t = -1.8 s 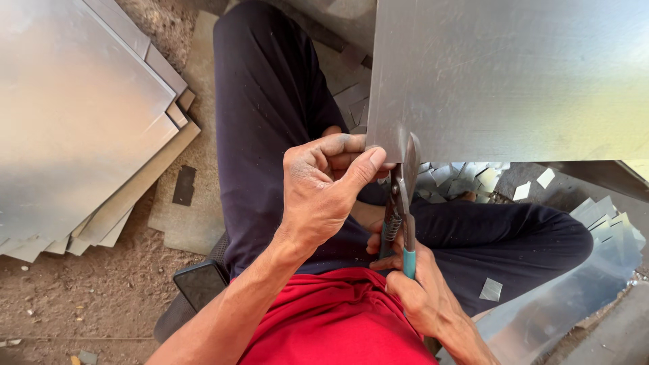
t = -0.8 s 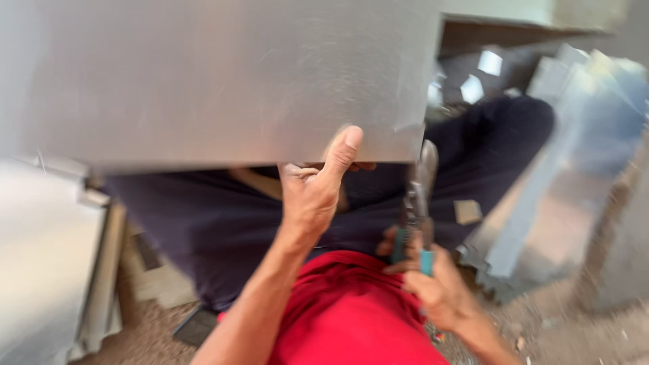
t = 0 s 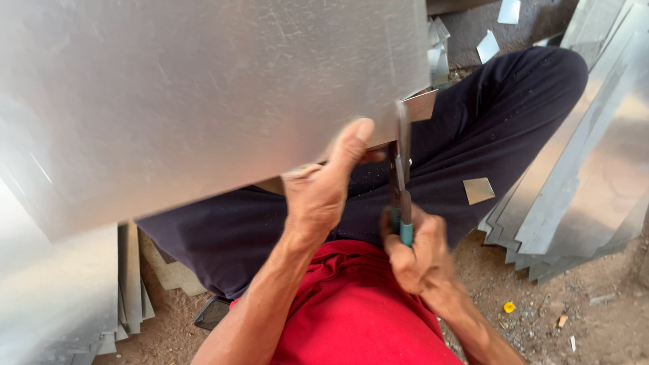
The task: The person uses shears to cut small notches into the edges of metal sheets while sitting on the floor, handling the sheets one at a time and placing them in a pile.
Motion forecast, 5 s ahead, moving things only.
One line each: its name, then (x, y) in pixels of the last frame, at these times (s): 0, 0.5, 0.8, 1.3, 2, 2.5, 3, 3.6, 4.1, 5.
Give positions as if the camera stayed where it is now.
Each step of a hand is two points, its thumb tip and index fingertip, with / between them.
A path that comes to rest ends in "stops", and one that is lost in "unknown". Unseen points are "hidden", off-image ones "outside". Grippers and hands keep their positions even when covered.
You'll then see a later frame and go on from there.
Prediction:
metal shears with teal handles: (402, 182) (428, 208) (415, 201) (300, 187) (300, 181) (419, 204) (412, 172) (435, 186) (388, 182) (301, 178)
plain silver metal sheet: (208, 86) (194, 76) (177, 98) (258, 57) (316, 41) (222, 64) (247, 73) (177, 77) (189, 66) (237, 65)
left hand: (357, 129)/(356, 118) (375, 141)/(358, 121) (43, 201)/(40, 176) (203, 161)/(208, 147) (181, 111)/(200, 129) (371, 125)/(373, 121) (399, 122)/(398, 112) (414, 104)/(406, 97) (52, 187)/(58, 177) (193, 155)/(203, 153)
right hand: (398, 236)/(395, 234) (421, 261)/(418, 255) (404, 255)/(392, 248) (320, 267)/(299, 228) (314, 246)/(314, 249) (403, 269)/(384, 227) (398, 239)/(385, 218) (417, 238)/(410, 233) (389, 242)/(377, 236) (316, 239)/(314, 239)

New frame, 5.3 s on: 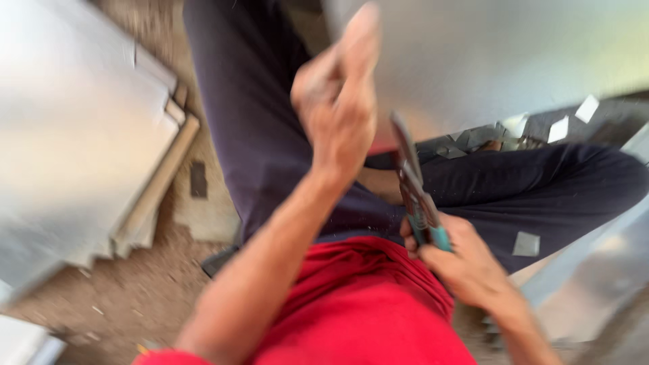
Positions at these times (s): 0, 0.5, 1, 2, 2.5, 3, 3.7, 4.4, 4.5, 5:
metal shears with teal handles: (415, 188) (480, 202) (483, 197) (417, 189) (408, 166) (427, 186) (484, 191) (475, 223) (488, 206) (275, 184)
plain silver metal sheet: (497, 49) (444, 49) (468, 52) (512, 36) (456, 28) (514, 46) (445, 31) outside outside outside
left hand: (361, 35)/(361, 87) (503, 139)/(500, 131) (507, 141)/(502, 132) (359, 114)/(361, 100) (361, 111)/(364, 103) (382, 30)/(384, 64) (502, 136)/(498, 128) (505, 136)/(483, 111) (475, 124)/(451, 101) outside
right hand: (427, 250)/(412, 238) (457, 266)/(440, 220) (463, 249)/(453, 245) (418, 266)/(398, 237) (409, 237)/(390, 209) (429, 248)/(419, 238) (457, 251)/(444, 212) (459, 263)/(451, 256) (459, 257)/(447, 248) (315, 272)/(293, 261)

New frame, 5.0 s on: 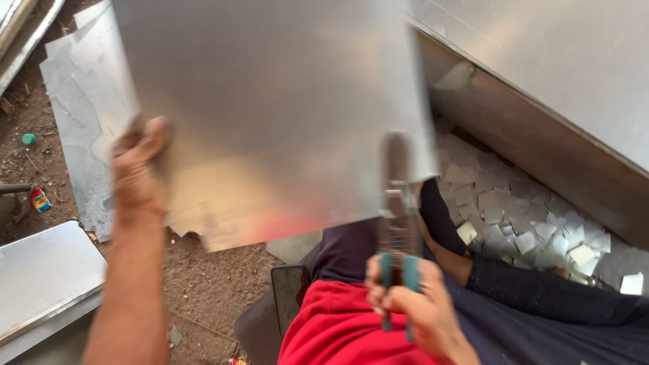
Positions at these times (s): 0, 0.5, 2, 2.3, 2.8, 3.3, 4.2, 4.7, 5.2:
metal shears with teal handles: (399, 218) (350, 228) (477, 243) (480, 243) (488, 261) (536, 319) (547, 343) (490, 306) (465, 251)
plain silver metal sheet: (274, 106) (177, 108) (253, 123) stops
silver metal sheet with scribed lines: (563, 56) (563, 56) (561, 121) (551, 120) (592, 139) (536, 146) (501, 137) (574, 160) (559, 155)
left hand: (168, 122)/(162, 119) (244, 168)/(226, 136) (456, 180)/(460, 173) (455, 178)/(459, 173) (492, 124)/(481, 149) (571, 257)/(569, 249) (619, 256)/(608, 252) (445, 187)/(447, 185) (460, 185)/(461, 182)
right hand: (395, 302)/(379, 284) (359, 284)/(349, 279) (463, 311)/(449, 266) (467, 304)/(454, 280) (480, 320)/(469, 308) (497, 361)/(491, 315) outside/(505, 363) (470, 354)/(456, 337) (444, 313)/(437, 273)

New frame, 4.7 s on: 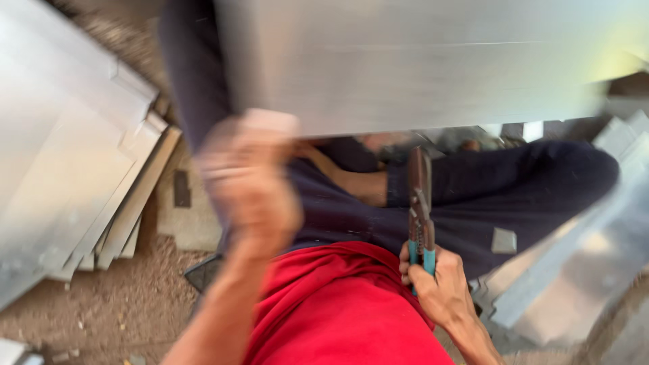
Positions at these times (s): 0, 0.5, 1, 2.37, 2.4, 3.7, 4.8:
metal shears with teal handles: (421, 215) (374, 184) (384, 191) (465, 217) (465, 219) (387, 193) (461, 224)
silver metal sheet with scribed lines: (426, 56) (428, 59) (463, 73) (418, 58) (407, 56) (444, 34) (363, 29)
left hand: (318, 137)/(321, 130) (330, 130)/(331, 123) (329, 81)/(332, 104) (504, 157)/(492, 146) (500, 152)/(490, 142) (339, 113)/(341, 103) (434, 122)/(436, 131)
right hand: (417, 269)/(402, 257) (376, 262)/(359, 218) (382, 245)/(379, 245) (453, 261)/(445, 251) (457, 263)/(451, 253) (381, 269)/(361, 218) (433, 283)/(419, 240)

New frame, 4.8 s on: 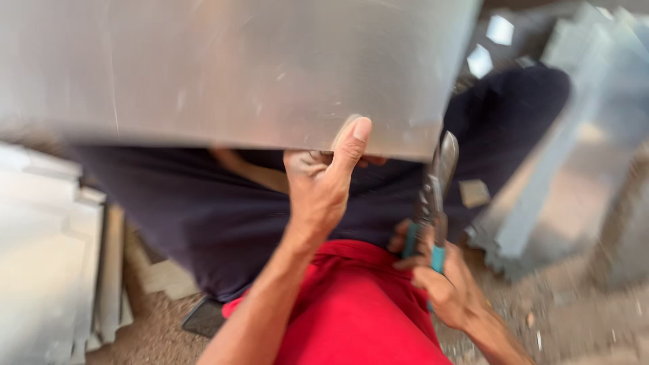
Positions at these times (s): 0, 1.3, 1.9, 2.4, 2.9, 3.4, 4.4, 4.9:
metal shears with teal handles: (432, 203) (418, 194) (343, 185) (349, 182) (425, 197) (432, 177) (430, 163) (192, 305)
silver metal sheet with scribed lines: (233, 61) (223, 69) (347, 54) (339, 57) (246, 54) (284, 70) (122, 40) outside
left hand: (349, 125)/(359, 130) (155, 154)/(153, 136) (276, 151)/(278, 141) (267, 142)/(271, 144) (330, 113)/(334, 146) (427, 121)/(426, 113) (248, 141)/(225, 119) outside
right hand: (418, 275)/(397, 230) (417, 244)/(412, 247) (356, 264)/(331, 221) (359, 245)/(356, 246) (418, 264)/(395, 233) (422, 241)/(403, 208) (425, 227)/(410, 215) (240, 337)/(223, 333)

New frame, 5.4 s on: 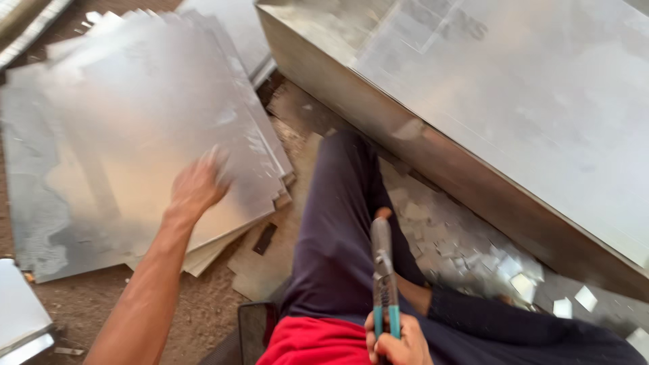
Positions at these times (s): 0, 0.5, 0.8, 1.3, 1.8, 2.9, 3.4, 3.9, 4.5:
metal shears with teal handles: (384, 279) (462, 292) (452, 291) (439, 259) (441, 259) (496, 311) (497, 319) (468, 322) (423, 256)
silver metal sheet with scribed lines: (152, 142) (251, 154) stops
silver metal sheet stamped AM/NS INDIA: (532, 101) (570, 92) (581, 131) (541, 175) (522, 180) (419, 169) (416, 155) (419, 149) (508, 193)
left hand: (247, 176)/(237, 143) (424, 128)/(416, 104) (431, 164)/(429, 171) (431, 195)/(433, 194) (428, 186)/(425, 191) (519, 261)/(516, 253) (514, 241)/(506, 237) (354, 155)/(357, 158) (409, 196)/(413, 190)
right hand: (386, 341)/(372, 330) (444, 335)/(436, 323) (440, 336)/(428, 323) (428, 317)/(415, 280) (428, 303)/(424, 299) (471, 352)/(463, 319) (493, 359)/(492, 352) (452, 360)/(445, 360) (410, 309)/(401, 273)

